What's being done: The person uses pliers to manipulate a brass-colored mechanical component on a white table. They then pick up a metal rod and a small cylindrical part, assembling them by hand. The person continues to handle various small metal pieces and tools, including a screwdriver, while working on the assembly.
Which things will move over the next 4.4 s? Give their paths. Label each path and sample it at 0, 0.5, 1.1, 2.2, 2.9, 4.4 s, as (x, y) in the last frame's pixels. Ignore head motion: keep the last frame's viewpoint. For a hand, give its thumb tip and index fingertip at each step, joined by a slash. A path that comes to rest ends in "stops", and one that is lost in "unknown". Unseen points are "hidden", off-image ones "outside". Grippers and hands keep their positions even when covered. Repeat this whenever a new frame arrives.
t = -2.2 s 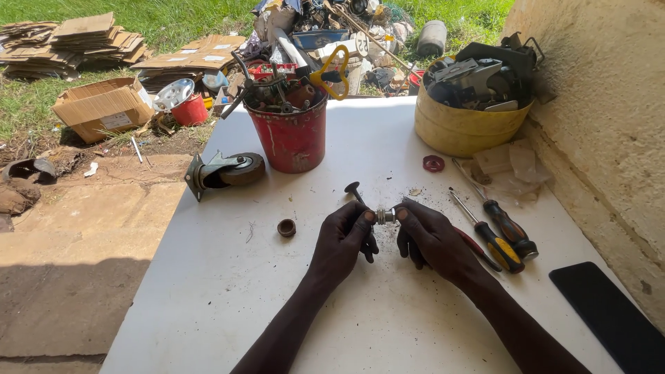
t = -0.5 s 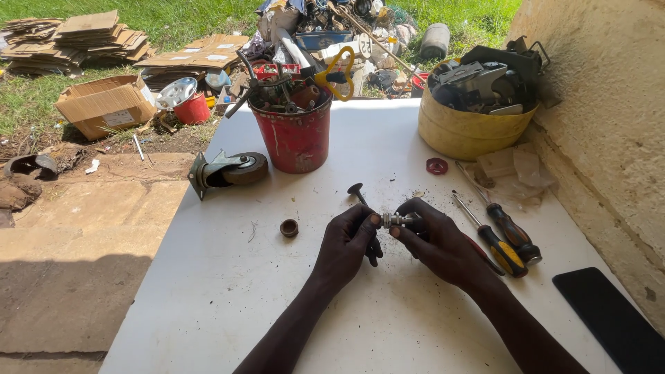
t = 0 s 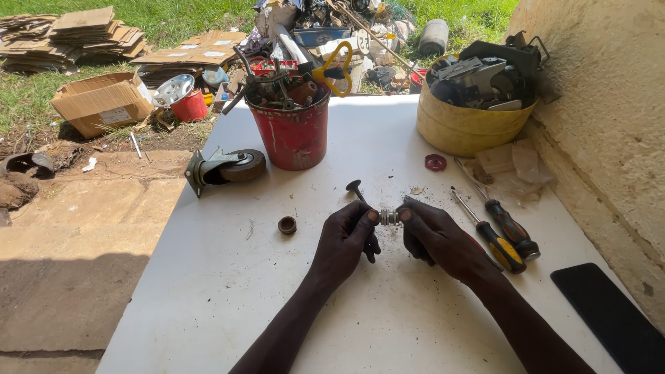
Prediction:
right hand: (405, 210)/(395, 232) (409, 206)/(394, 231) (407, 207)/(391, 233) (410, 206)/(390, 222) (403, 213)/(390, 223) (392, 224)/(390, 219)

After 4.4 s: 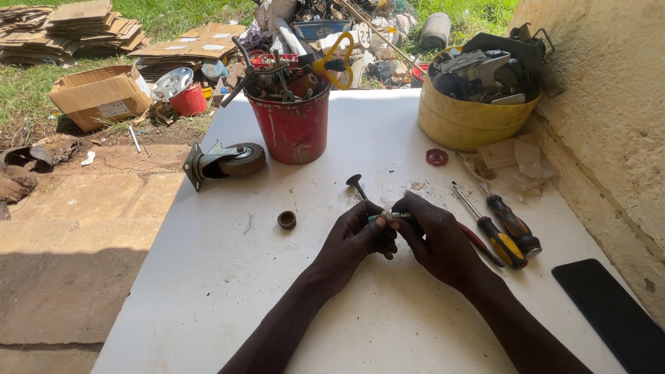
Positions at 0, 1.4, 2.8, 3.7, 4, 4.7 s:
left hand: (385, 217)/(392, 218) (394, 221)/(390, 216) (398, 225)/(393, 209) (379, 213)/(378, 204) (381, 210)/(380, 207) (377, 206)/(378, 202)
right hand: (395, 220)/(393, 214) (397, 220)/(390, 209) (403, 204)/(397, 228) (400, 210)/(395, 203) (393, 219)/(391, 198) (388, 216)/(387, 197)

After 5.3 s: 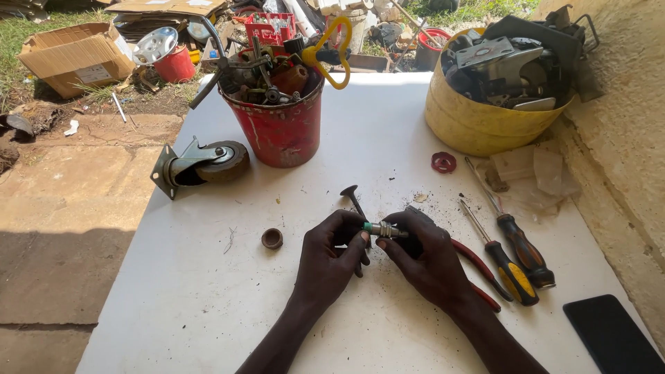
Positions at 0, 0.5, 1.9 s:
left hand: (365, 236)/(368, 233) (377, 241)/(380, 231) (379, 247)/(376, 235)

